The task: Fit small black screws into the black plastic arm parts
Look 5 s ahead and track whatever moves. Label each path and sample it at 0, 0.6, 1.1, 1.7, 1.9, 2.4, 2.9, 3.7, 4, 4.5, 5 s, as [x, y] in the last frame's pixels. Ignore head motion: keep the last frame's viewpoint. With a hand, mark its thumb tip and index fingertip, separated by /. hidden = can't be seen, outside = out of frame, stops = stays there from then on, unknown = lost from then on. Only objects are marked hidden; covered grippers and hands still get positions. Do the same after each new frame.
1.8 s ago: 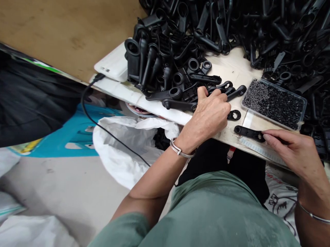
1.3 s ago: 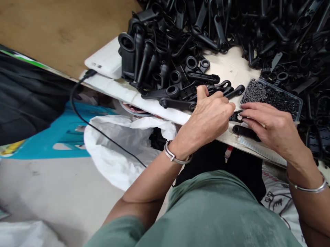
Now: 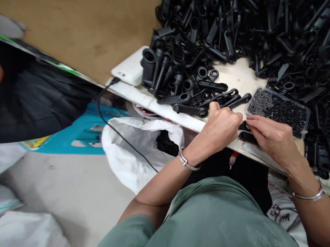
black plastic arm with ring end: [242, 126] [235, 131] stops
black plastic arm with ring end: [239, 102] [240, 99] [239, 101] [232, 116] [231, 116] [234, 117] stops
left hand: [238, 118]/[234, 126] [228, 107]/[225, 115] [225, 103]/[225, 114] [222, 114]/[217, 126] [221, 114]/[217, 126] [225, 113]/[222, 123] [228, 113]/[224, 122] [230, 115]/[224, 121] [252, 109]/[247, 119] [275, 108]/[270, 118] [275, 109]/[280, 111]
right hand: [251, 126]/[242, 125] [258, 131]/[251, 127] [270, 139]/[264, 132] [272, 142]/[270, 135] [273, 142]/[270, 135] [247, 120]/[242, 122] [245, 122]/[240, 126] [293, 118]/[287, 116] [285, 120]/[280, 115] [284, 115]/[276, 116] [295, 117]/[293, 114]

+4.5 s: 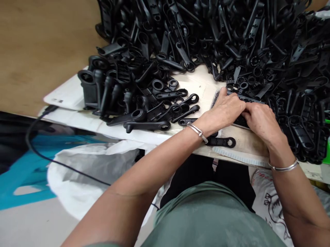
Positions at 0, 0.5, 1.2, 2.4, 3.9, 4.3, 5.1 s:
black plastic arm with ring end: [221, 142] [221, 142] [221, 142] [221, 142] [224, 141] [228, 144] [229, 144]
small black screw: hidden [251, 114] [241, 115] [246, 125] [242, 142] [238, 147] hidden
left hand: [237, 107]/[236, 116] [235, 108]/[239, 110] [240, 116]/[238, 111] [247, 130]/[244, 124] [222, 143]/[222, 143] [225, 149]/[223, 152] [226, 150]/[224, 152]
right hand: [246, 112]/[242, 114] [250, 114]/[250, 111] [243, 115]/[243, 114] [250, 132]/[249, 125] [243, 142]/[241, 142] [241, 149]/[238, 150] [236, 149]/[233, 150]

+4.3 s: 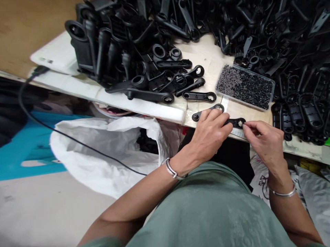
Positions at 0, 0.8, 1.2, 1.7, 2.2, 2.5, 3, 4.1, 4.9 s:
black plastic arm with ring end: [232, 123] [230, 123] [230, 121] [234, 121] [237, 123] [240, 121] [244, 124] hidden hidden
black plastic arm with ring end: [206, 112] [206, 112] [206, 112] [206, 112] [206, 112] [206, 112] [206, 112] [221, 118] [223, 113]
left hand: [230, 125]/[227, 129] [231, 126]/[228, 129] [234, 129]/[234, 127] [232, 129]/[230, 128] [231, 128]/[230, 130] [232, 128]/[237, 128] [240, 139]/[245, 139] [212, 120]/[219, 122] [208, 113]/[217, 118]
right hand: [246, 126]/[242, 128] [241, 126]/[237, 128] [241, 125]/[241, 131] [240, 125]/[241, 133] [249, 126]/[245, 129] [249, 125]/[250, 116] [243, 125]/[245, 115] unknown

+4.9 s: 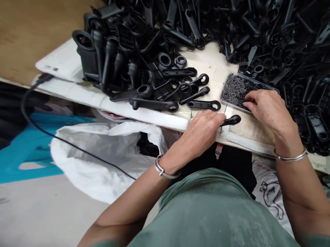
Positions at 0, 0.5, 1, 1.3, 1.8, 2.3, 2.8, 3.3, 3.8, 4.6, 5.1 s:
black plastic arm with ring end: [227, 121] [227, 133] stops
small black screw: hidden hidden [251, 121] [249, 128] [254, 120] [256, 121] [256, 123] [255, 124] [255, 123] [250, 123] [248, 127]
left hand: [212, 122]/[221, 126] [215, 121]/[221, 126] [214, 120]/[220, 123] [215, 119]/[218, 120] [228, 96]/[229, 104] [229, 90]/[230, 98] [227, 87]/[229, 96] [228, 89]/[231, 96] unknown
right hand: [246, 104]/[244, 103] [251, 101]/[247, 100] [250, 122]/[252, 119] [247, 131]/[250, 127] [255, 120]/[253, 121] [257, 121]/[254, 122] [257, 123]/[253, 124] [255, 124]/[252, 125] [255, 123]/[254, 123] [248, 126]/[250, 124] [247, 129]/[247, 128]

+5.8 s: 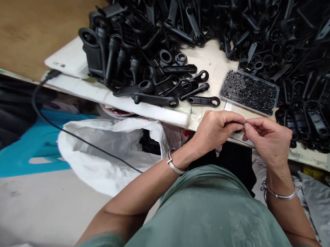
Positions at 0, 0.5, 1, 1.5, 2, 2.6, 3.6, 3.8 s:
black plastic arm with ring end: [228, 127] [229, 127] [231, 127] [231, 126] [230, 127] [229, 128] [236, 128] [240, 132]
left hand: [240, 125]/[246, 126] [222, 130]/[224, 130] [224, 131]/[226, 131] [224, 132]/[230, 134] [225, 134]/[231, 136] [225, 134]/[229, 136] [218, 133]/[239, 130] [224, 139]/[241, 135]
right hand: [244, 124]/[242, 124] [242, 130]/[239, 132] [237, 132]/[236, 138] [239, 130]/[238, 135] [238, 130]/[240, 136] [245, 131]/[242, 135] [251, 130]/[249, 119] [249, 132]/[248, 122]

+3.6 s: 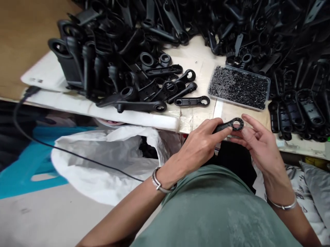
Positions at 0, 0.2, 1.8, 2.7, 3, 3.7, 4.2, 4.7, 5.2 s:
black plastic arm with ring end: [192, 102] [192, 102] [221, 120] [218, 120] [218, 120] [218, 120] [218, 120] [218, 120] hidden
small black screw: hidden hidden hidden hidden hidden [241, 93] [237, 102] [239, 110] [238, 115]
left hand: [210, 133]/[231, 128] [216, 139]/[234, 133] [216, 124]/[219, 119] [212, 86]/[217, 97] [223, 87]/[226, 98] [238, 88]/[235, 78] [240, 104]/[234, 97] [238, 113]/[232, 107] [239, 120]/[232, 109]

